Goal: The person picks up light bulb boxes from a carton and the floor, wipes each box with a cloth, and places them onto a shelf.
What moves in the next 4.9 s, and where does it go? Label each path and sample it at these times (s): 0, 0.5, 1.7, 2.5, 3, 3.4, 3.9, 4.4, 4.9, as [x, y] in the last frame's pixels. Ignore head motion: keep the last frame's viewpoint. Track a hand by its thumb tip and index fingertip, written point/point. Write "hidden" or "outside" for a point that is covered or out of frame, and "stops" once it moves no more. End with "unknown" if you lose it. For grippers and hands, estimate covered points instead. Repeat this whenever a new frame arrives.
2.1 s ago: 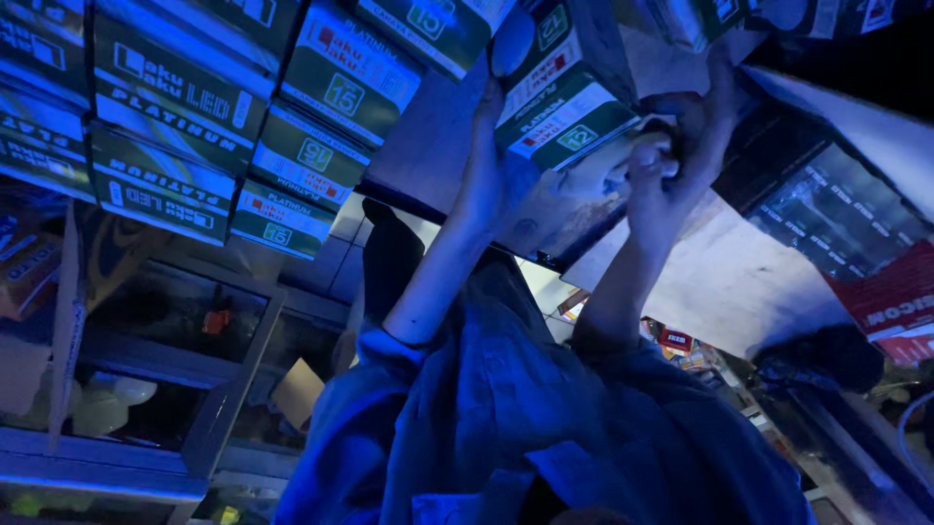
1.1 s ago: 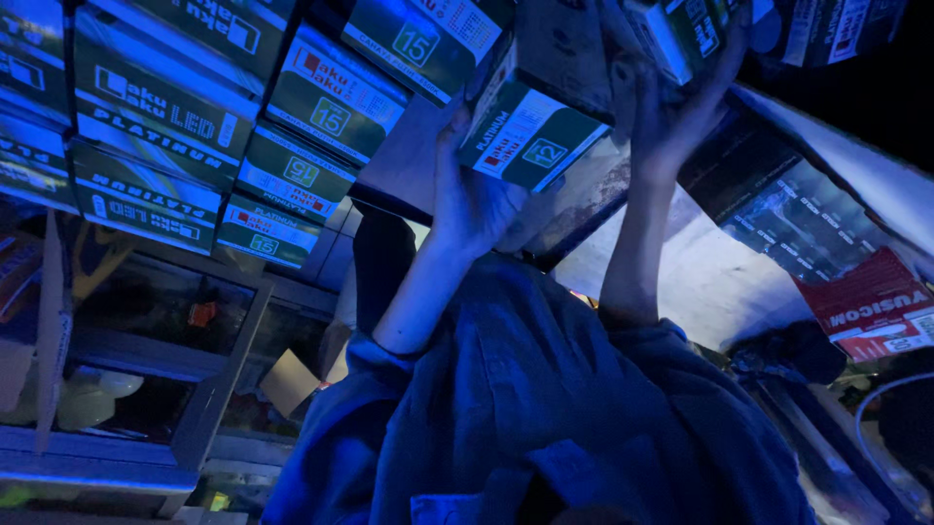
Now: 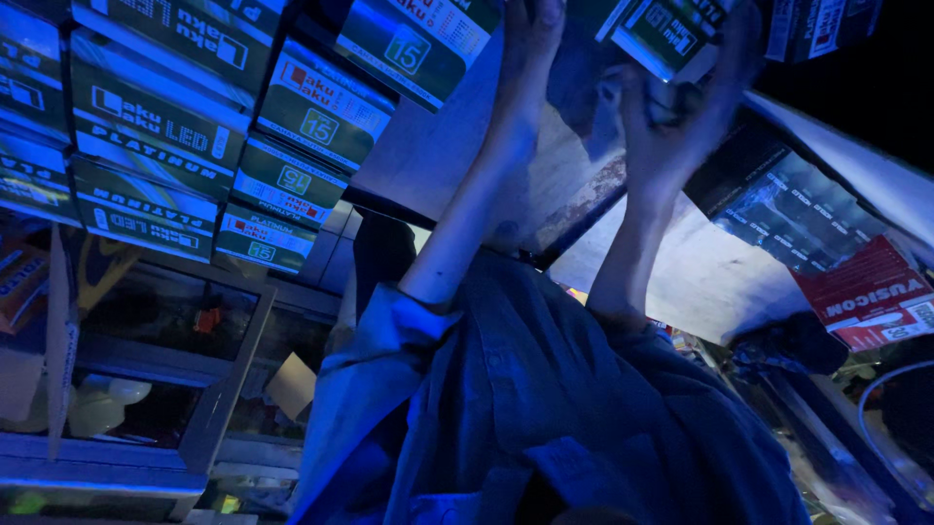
green 12W bulb box: [567, 18] [563, 24] [613, 27] hidden hidden hidden hidden hidden hidden
green Laku LED bulb box: [665, 34] [720, 20] [701, 52] [681, 40] [670, 33] [649, 24] [660, 24] [665, 17] [659, 30]
pale yellow cloth: [610, 111] [609, 74] [626, 133] [641, 88] [638, 116] [631, 99] [613, 114] stops
left hand: [546, 22]/outside [557, 43]/[531, 5] [562, 30]/outside [578, 23]/outside [584, 23]/outside [575, 13]/[566, 41] [593, 19]/outside [585, 30]/outside [592, 36]/outside
right hand: [623, 72]/[727, 20] [579, 82]/outside [688, 102]/[769, 75] [748, 82]/[779, 33] [713, 66]/[755, 13] [690, 50]/outside [669, 63]/[711, 6] [672, 46]/outside [673, 56]/[714, 10]

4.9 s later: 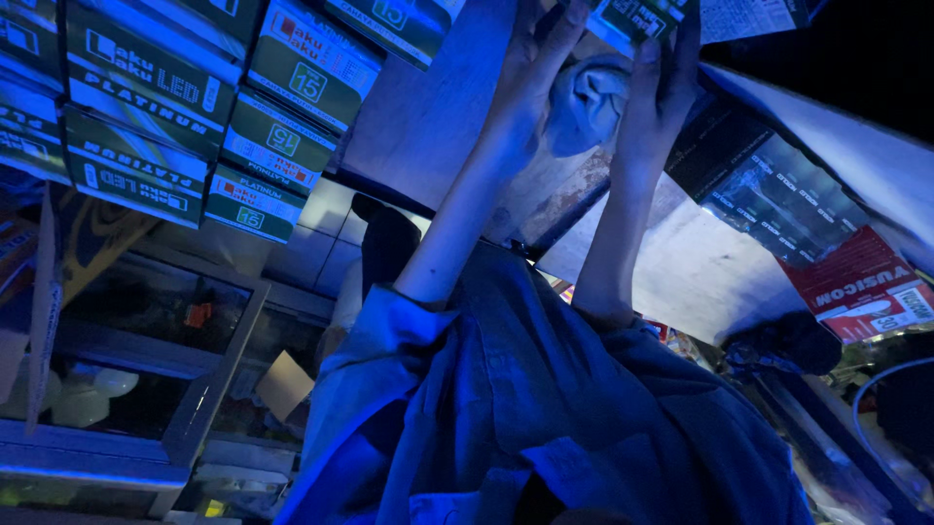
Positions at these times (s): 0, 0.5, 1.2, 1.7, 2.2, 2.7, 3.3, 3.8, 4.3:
green Laku LED bulb box: [638, 22] [680, 43] hidden hidden hidden hidden hidden hidden hidden
pale yellow cloth: [588, 105] [603, 182] [334, 320] [91, 277] outside outside outside outside outside
left hand: [572, 25]/outside [558, 116]/[535, 62] [268, 347]/[267, 293] [8, 284]/[4, 231] outside outside outside outside outside
right hand: [651, 48]/[690, 4] [658, 152]/[679, 104] [324, 280]/[314, 246] [19, 229]/[4, 208] outside outside outside outside outside

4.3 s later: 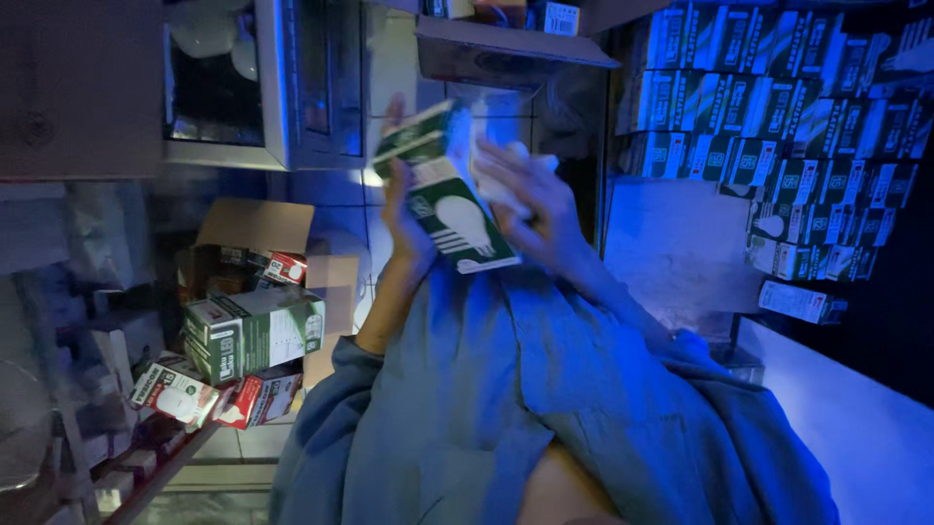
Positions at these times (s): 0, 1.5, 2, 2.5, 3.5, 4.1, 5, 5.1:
pale yellow cloth: [508, 178] [518, 129] [502, 141] [518, 204] [498, 156] [461, 225] [553, 169] [529, 146]
green 15W bulb box: [447, 187] [451, 171] [431, 149] [446, 155] [444, 149] [398, 119] [476, 172] [468, 165]
left hand: [394, 167]/[394, 111] [418, 156]/[437, 141] [417, 146]/[408, 111] [400, 136]/[434, 134] [405, 154]/[428, 132] [382, 146]/[374, 114] [442, 180]/[453, 146] [432, 172]/[450, 149]
right hand: [501, 205]/[489, 165] [497, 180]/[531, 118] [491, 181]/[520, 128] [490, 215]/[511, 167] [490, 198]/[505, 152] [462, 230]/[481, 195] [546, 184]/[589, 134] [498, 187]/[532, 132]

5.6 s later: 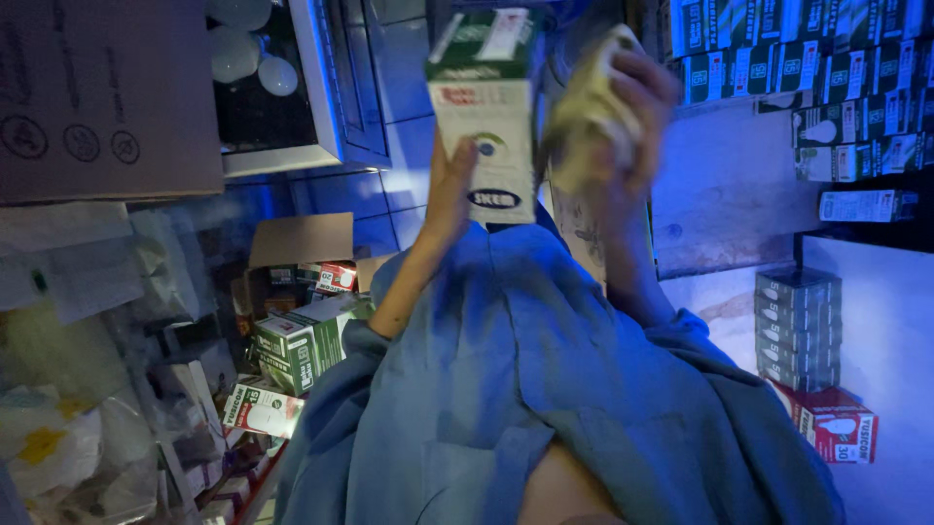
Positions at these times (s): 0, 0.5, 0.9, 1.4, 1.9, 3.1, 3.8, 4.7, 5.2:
pale yellow cloth: [593, 111] [640, 176] [603, 189] [618, 190] [550, 197] [568, 192] hidden [780, 187] [783, 186]
green 15W bulb box: [486, 117] [521, 133] [452, 115] [385, 100] [405, 97] [469, 132] [682, 159] [797, 155] [788, 157]
left hand: [463, 135]/[459, 107] [499, 201]/[483, 117] [456, 177]/[416, 97] [405, 157]/[357, 126] [429, 137]/[391, 116] [471, 166]/[449, 149] [674, 173]/[670, 116] [763, 172]/[739, 136] [761, 173]/[725, 137]
right hand: [580, 147]/[594, 98] [623, 190]/[623, 151] [654, 218]/[600, 179] [618, 234]/[599, 186] [521, 216]/[525, 193] [561, 189]/[570, 163] [711, 191]/[703, 190] [777, 169]/[774, 170] [778, 168]/[784, 165]

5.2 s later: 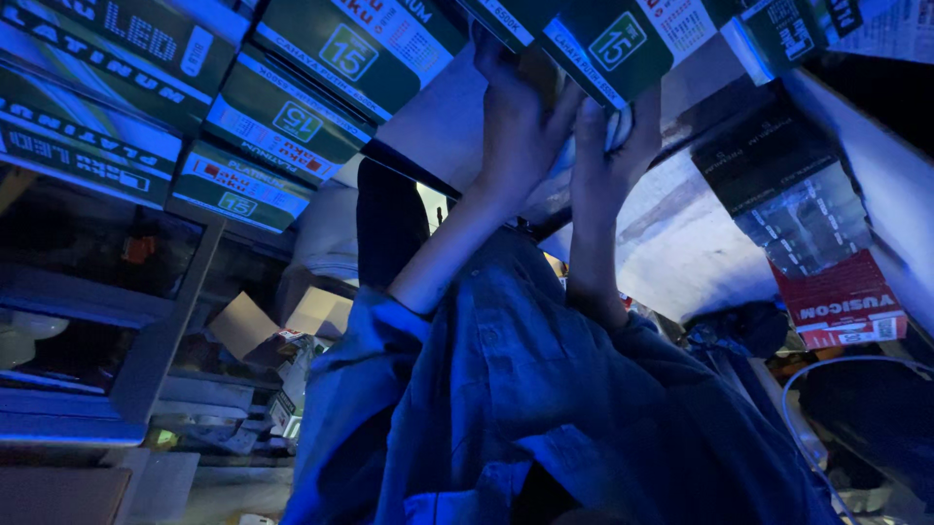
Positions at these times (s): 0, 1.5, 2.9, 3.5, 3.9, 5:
pale yellow cloth: [613, 128] [396, 255] outside outside hidden outside
left hand: [588, 85]/[501, 28] [313, 257]/[294, 227] outside outside outside outside
right hand: [591, 101]/[618, 65] [442, 282]/[463, 228] outside outside unknown

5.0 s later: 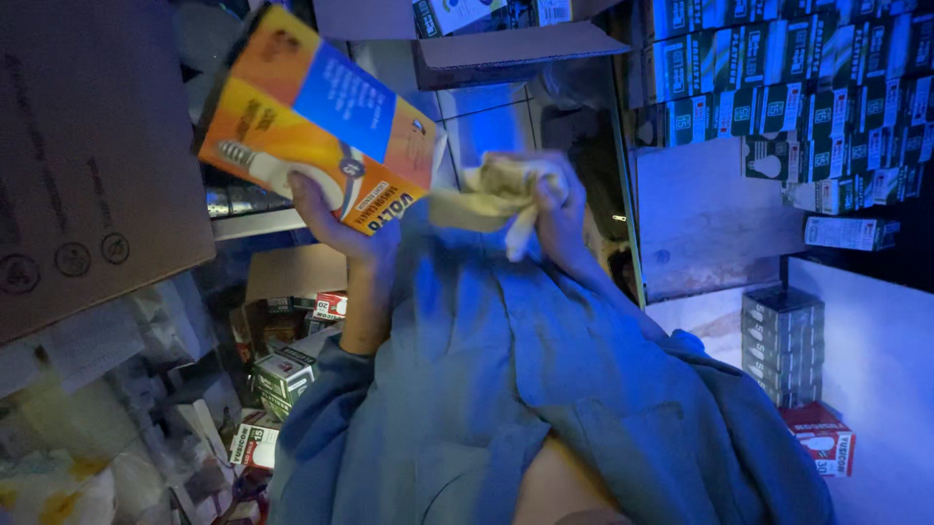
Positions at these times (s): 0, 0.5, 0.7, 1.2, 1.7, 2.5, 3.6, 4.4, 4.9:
pale yellow cloth: [499, 195] [560, 116] [610, 129] [594, 165] [652, 155] [573, 207] [590, 181] [609, 145] [550, 200]
orange Volto bulb box: [321, 128] [489, 161] [533, 147] [492, 167] [542, 141] [433, 106] [489, 137] [500, 136] [460, 104]
left hand: [304, 186]/[323, 136] [518, 234]/[520, 194] [495, 221]/[499, 154] [427, 165]/[456, 117] [461, 164]/[491, 142] [413, 141]/[432, 121] [465, 148]/[431, 85] [471, 138]/[497, 115] [442, 127]/[424, 83]
right hand: [527, 182]/[512, 158] [552, 199]/[542, 152] [567, 192]/[592, 134] [557, 238]/[603, 152] [617, 191]/[673, 122] [576, 201]/[578, 166] [588, 196]/[589, 137] [611, 134]/[624, 122] [561, 191]/[562, 158]

